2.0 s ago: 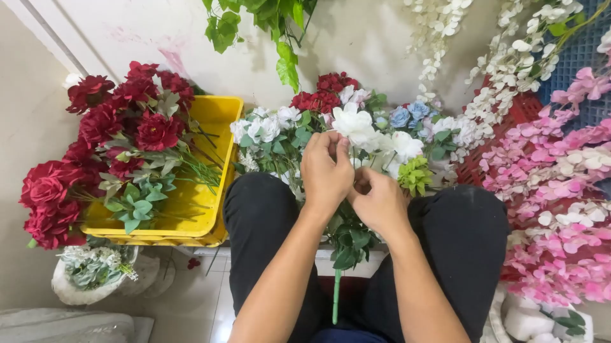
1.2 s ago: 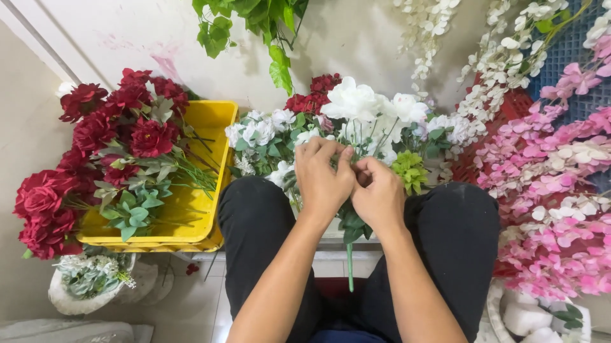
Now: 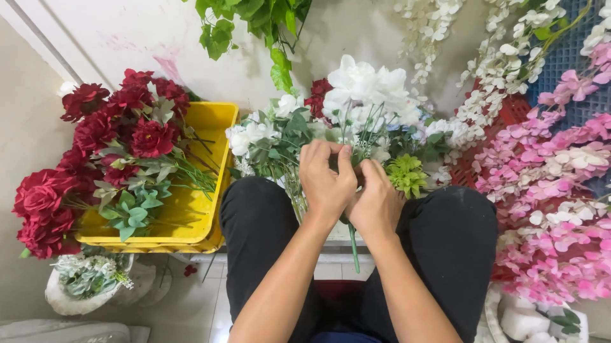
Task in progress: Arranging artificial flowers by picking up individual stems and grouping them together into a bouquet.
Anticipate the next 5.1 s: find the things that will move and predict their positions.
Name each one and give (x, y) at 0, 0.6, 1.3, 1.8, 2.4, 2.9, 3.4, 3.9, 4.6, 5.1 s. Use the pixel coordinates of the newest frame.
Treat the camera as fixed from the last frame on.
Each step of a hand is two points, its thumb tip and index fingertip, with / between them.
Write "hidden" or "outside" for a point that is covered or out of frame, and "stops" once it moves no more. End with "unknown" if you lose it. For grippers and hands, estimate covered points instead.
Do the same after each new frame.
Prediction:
white artificial flower bouquet: (339, 131) (338, 128) (323, 135) (347, 174) (352, 186) (352, 186) (350, 184) (357, 177) (358, 172) (345, 175)
left hand: (347, 147)/(343, 156) (367, 149)/(363, 141) (328, 140)/(339, 145) (344, 164)/(357, 171) (364, 171)/(370, 171) (373, 171)/(374, 172) (356, 161)/(358, 157) (351, 153)/(345, 142) (344, 149)/(347, 138) (352, 158)/(356, 158)
right hand: (344, 177)/(354, 180) (352, 174)/(369, 159) (344, 172)/(368, 156) (368, 156)/(359, 152) (384, 147)/(381, 143) (386, 141)/(379, 144) (369, 154)/(367, 154) (384, 149)/(383, 153) (363, 158)/(364, 163) (352, 161)/(357, 169)

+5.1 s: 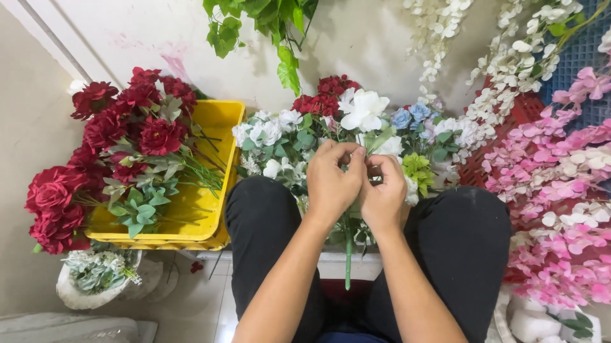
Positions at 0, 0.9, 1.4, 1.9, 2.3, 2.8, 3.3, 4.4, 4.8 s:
white artificial flower bouquet: (351, 171) (342, 150) (341, 154) (347, 186) stops
left hand: (359, 154)/(363, 154) (346, 147)/(351, 141) (341, 149)/(353, 143) (359, 165)/(373, 178) (360, 167)/(369, 180) (363, 171)/(373, 183) (366, 163)/(377, 175) (369, 171)/(379, 181) (366, 169)/(373, 183)
right hand: (359, 158)/(363, 165) (337, 190)/(345, 193) (351, 180)/(362, 179) (369, 154)/(359, 144) (368, 151)/(360, 145) (372, 153)/(367, 151) (375, 152)/(376, 151) (370, 153)/(374, 160) (374, 154)/(377, 162)

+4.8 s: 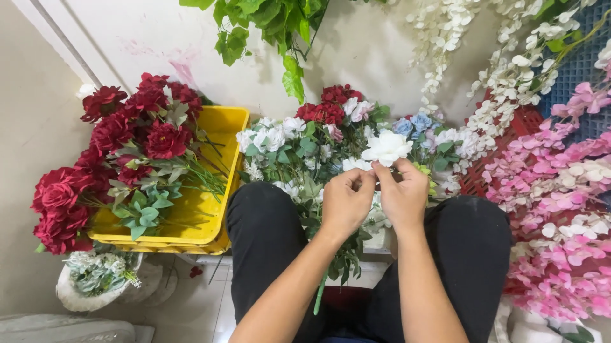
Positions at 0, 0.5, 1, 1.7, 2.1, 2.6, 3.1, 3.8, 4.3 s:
white artificial flower bouquet: (351, 196) (352, 192) (346, 166) (348, 133) (357, 123) (359, 120) (359, 113) (331, 126) (380, 137)
left hand: (370, 176)/(376, 189) (354, 168)/(368, 174) (346, 154)/(355, 146) (356, 160)/(337, 128) (381, 171)/(357, 143) (382, 167)/(351, 141) (350, 154)/(323, 138) (347, 149)/(305, 139) (366, 186)/(352, 143)
right hand: (377, 161)/(380, 170) (371, 165)/(368, 162) (339, 205)/(351, 203) (354, 193)/(367, 166) (353, 188)/(372, 159) (348, 184)/(368, 157) (364, 187)/(382, 159) (338, 211)/(341, 187) (369, 173)/(372, 162)

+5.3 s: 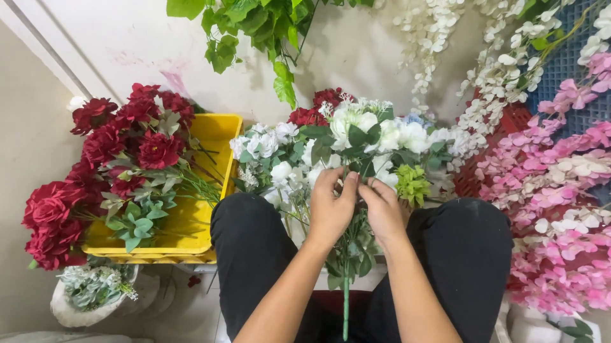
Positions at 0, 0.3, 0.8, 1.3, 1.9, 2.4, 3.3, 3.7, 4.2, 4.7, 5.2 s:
white artificial flower bouquet: (355, 181) (348, 174) (359, 195) (348, 194) (350, 188) (353, 194) (351, 193) (349, 198) (349, 195) (351, 203) (351, 203)
left hand: (351, 173)/(355, 174) (336, 167)/(348, 173) (359, 188)/(363, 186) (349, 183)/(356, 183) (354, 183)/(359, 178) (354, 186)/(364, 186) (350, 179)/(348, 173) (358, 185)/(364, 189) (342, 176)/(337, 174) (350, 189)/(344, 188) (354, 186)/(355, 194)
right hand: (356, 180)/(354, 183) (366, 171)/(385, 176) (378, 162)/(379, 166) (364, 176)/(366, 180) (363, 176)/(367, 180) (367, 176)/(366, 174) (367, 182)/(361, 165) (361, 181)/(362, 172) (382, 177)/(374, 160) (360, 182)/(379, 168) (363, 178)/(380, 170)

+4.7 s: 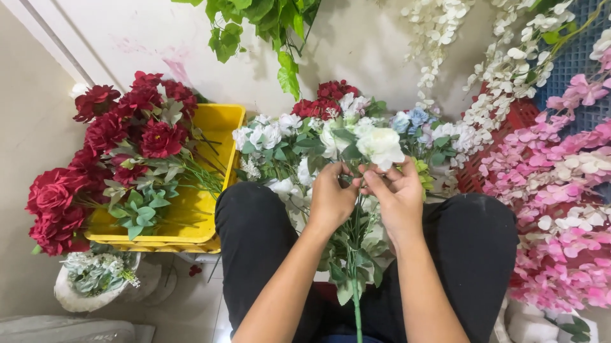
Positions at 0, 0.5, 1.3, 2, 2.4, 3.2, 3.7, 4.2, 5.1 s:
white artificial flower bouquet: (357, 195) (357, 196) (360, 188) (355, 193) (346, 190) (340, 189) (353, 197) stops
left hand: (357, 181)/(350, 180) (361, 178)/(361, 186) (339, 169)/(330, 151) (362, 167)/(362, 162) (355, 161)/(346, 159) (344, 151)/(340, 154) (370, 174)/(367, 180) (369, 184)/(371, 181) (366, 171)/(365, 174)
right hand: (367, 174)/(387, 161) (371, 170)/(388, 163) (392, 162)/(393, 156) (376, 163)/(376, 164) (357, 187)/(355, 186) (347, 223)/(352, 228) (376, 173)/(375, 170) (370, 168)/(374, 174) (377, 174)/(381, 169)

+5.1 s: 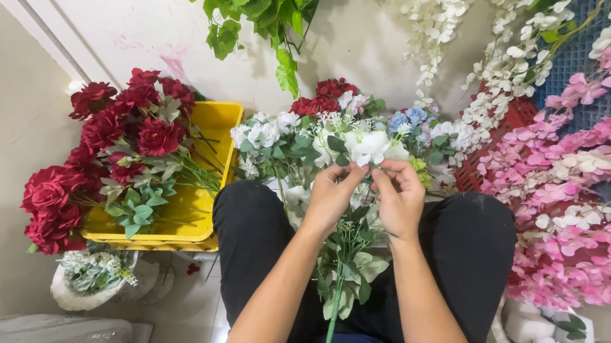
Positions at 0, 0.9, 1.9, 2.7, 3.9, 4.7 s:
left hand: (364, 169)/(363, 172) (347, 152)/(343, 166) (360, 174)/(358, 182) (363, 195)/(366, 188) (358, 173)/(360, 173) (368, 184)/(366, 186)
right hand: (376, 172)/(380, 167) (347, 197)/(353, 198) (367, 185)/(363, 179) (369, 166)/(383, 154) (372, 170)/(392, 155) (377, 166)/(386, 164)

